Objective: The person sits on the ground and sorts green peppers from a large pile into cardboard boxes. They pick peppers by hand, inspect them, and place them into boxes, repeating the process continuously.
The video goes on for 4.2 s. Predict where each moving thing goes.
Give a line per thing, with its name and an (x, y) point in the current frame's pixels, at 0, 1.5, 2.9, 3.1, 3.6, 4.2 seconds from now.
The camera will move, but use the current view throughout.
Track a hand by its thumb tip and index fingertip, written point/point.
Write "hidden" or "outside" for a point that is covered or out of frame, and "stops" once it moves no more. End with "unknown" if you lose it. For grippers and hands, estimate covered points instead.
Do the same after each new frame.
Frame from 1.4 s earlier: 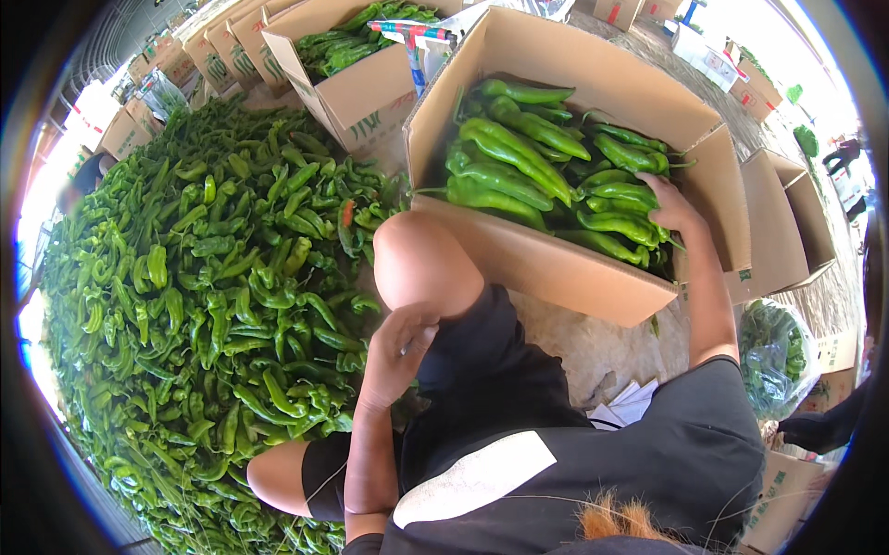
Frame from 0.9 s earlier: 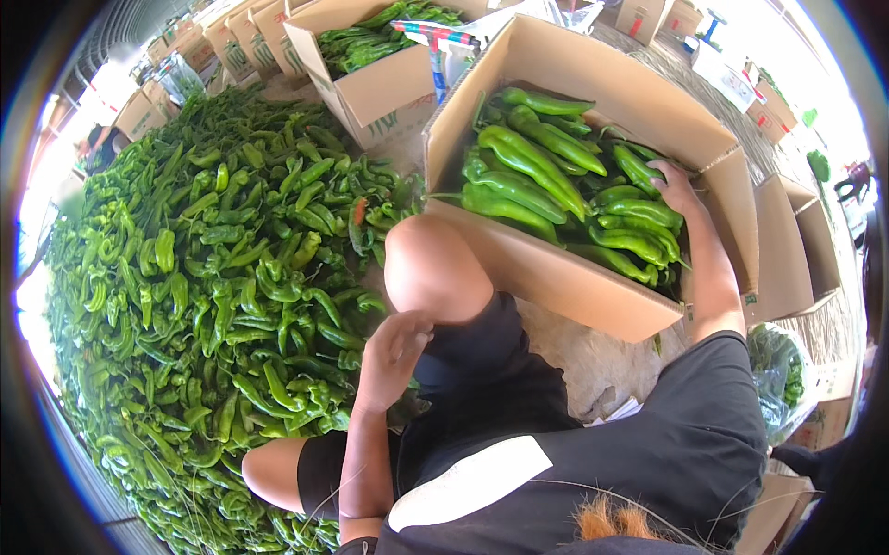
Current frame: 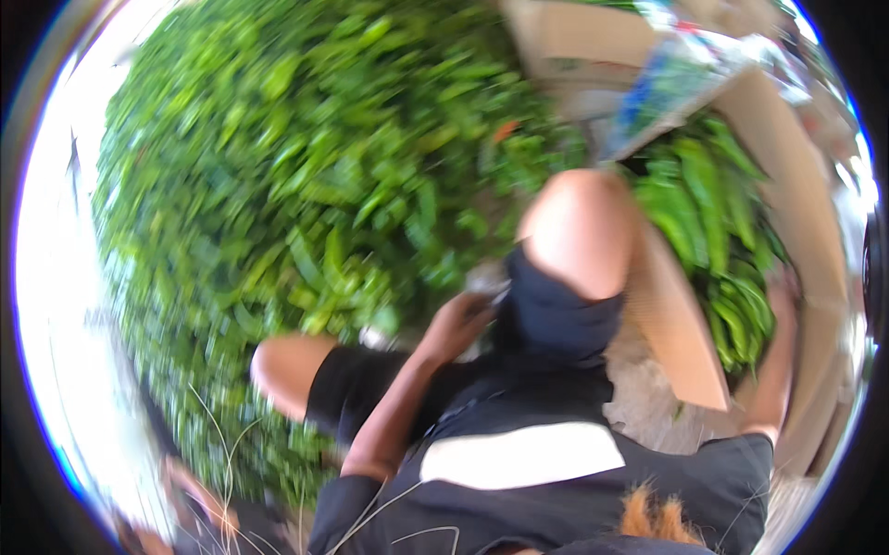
glossy dark green pepper: hidden (363, 225) (743, 166) (786, 277) (802, 304) hidden
light green pepper with a bent end: hidden (361, 241) (344, 250) (385, 228) (519, 233) (796, 243)
left hand: (486, 314)/(484, 301) (367, 250)/(361, 244) (334, 251)/(357, 230) (366, 229)/(399, 213) (484, 219)/(531, 203) (536, 251)/(550, 229)
right hand: (768, 267)/(775, 248) (405, 202)/(397, 217) (716, 222)/(753, 183) (793, 286)/(799, 261) (751, 270)/(768, 246) (789, 298)/(809, 252)

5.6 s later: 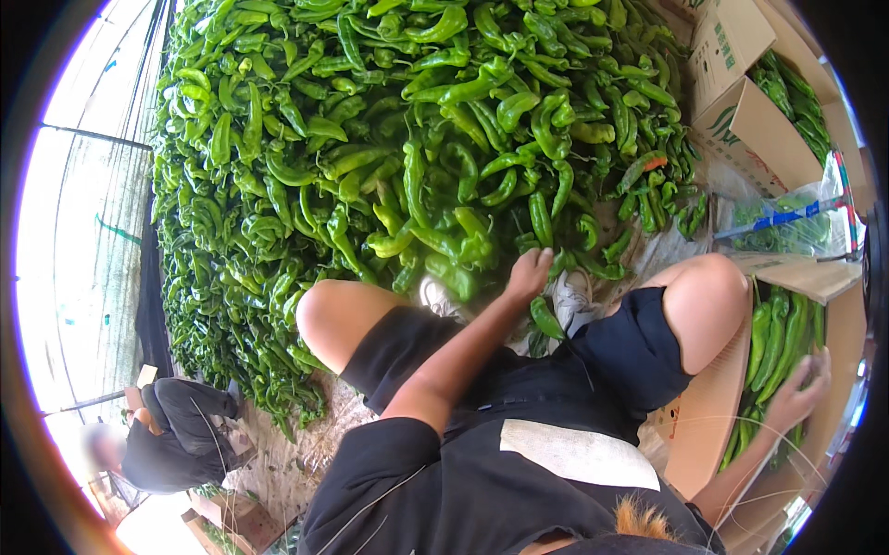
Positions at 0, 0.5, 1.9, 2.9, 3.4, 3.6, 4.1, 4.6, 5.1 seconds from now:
tapered light green pepper: (540, 219) (534, 204) (673, 237) (738, 438) (729, 444) (725, 432) (728, 451) stops
long curved green pepper: hidden hidden hidden (619, 189) (613, 206) (616, 213) (757, 386) (757, 442) (760, 431)
left hand: (552, 255)/(547, 261) (541, 234)/(526, 217) (456, 151)/(453, 161) (634, 226)/(653, 204) (624, 252)/(645, 228) (626, 258)/(647, 233) (738, 403)/(739, 377) (661, 415)/(661, 401) (658, 391)/(658, 388)
right hand: (810, 360)/(823, 351) (723, 272)/(742, 248) (675, 297)/(658, 216) (750, 426)/(755, 435) (726, 450)/(738, 459) (719, 448)/(733, 453) (689, 446)/(753, 416) (747, 459)/(753, 449) (749, 444)/(767, 436)

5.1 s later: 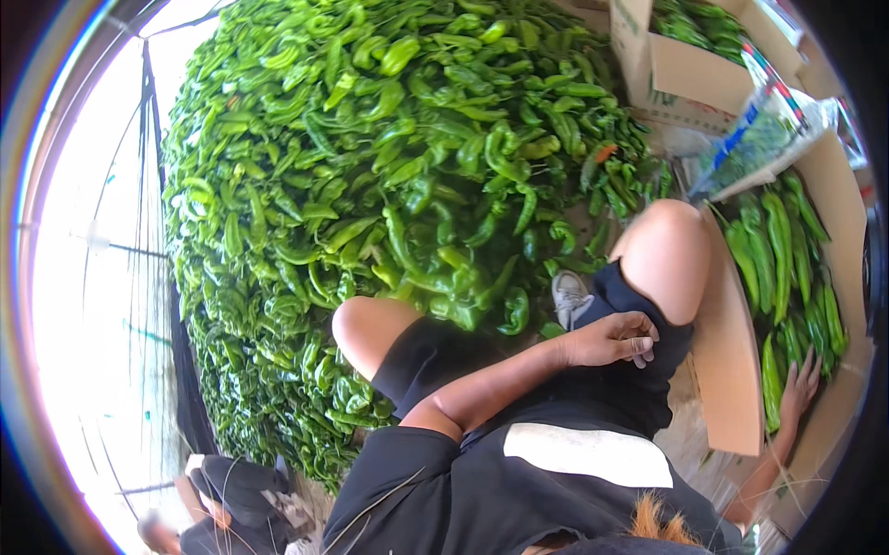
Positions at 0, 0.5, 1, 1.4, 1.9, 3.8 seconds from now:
plump bright green pepper: hidden (420, 194) (388, 186) (518, 244) (782, 359) hidden
left hand: (651, 342)/(656, 342) (476, 205)/(451, 198) (384, 185)/(409, 188) (518, 206)/(537, 229) (558, 254)/(569, 256) (476, 262)/(483, 262)
right hand: (799, 365)/(814, 346) (678, 201)/(696, 153) (528, 152)/(527, 111) (568, 247)/(554, 200) (786, 378)/(803, 362) (822, 245)/(841, 225)

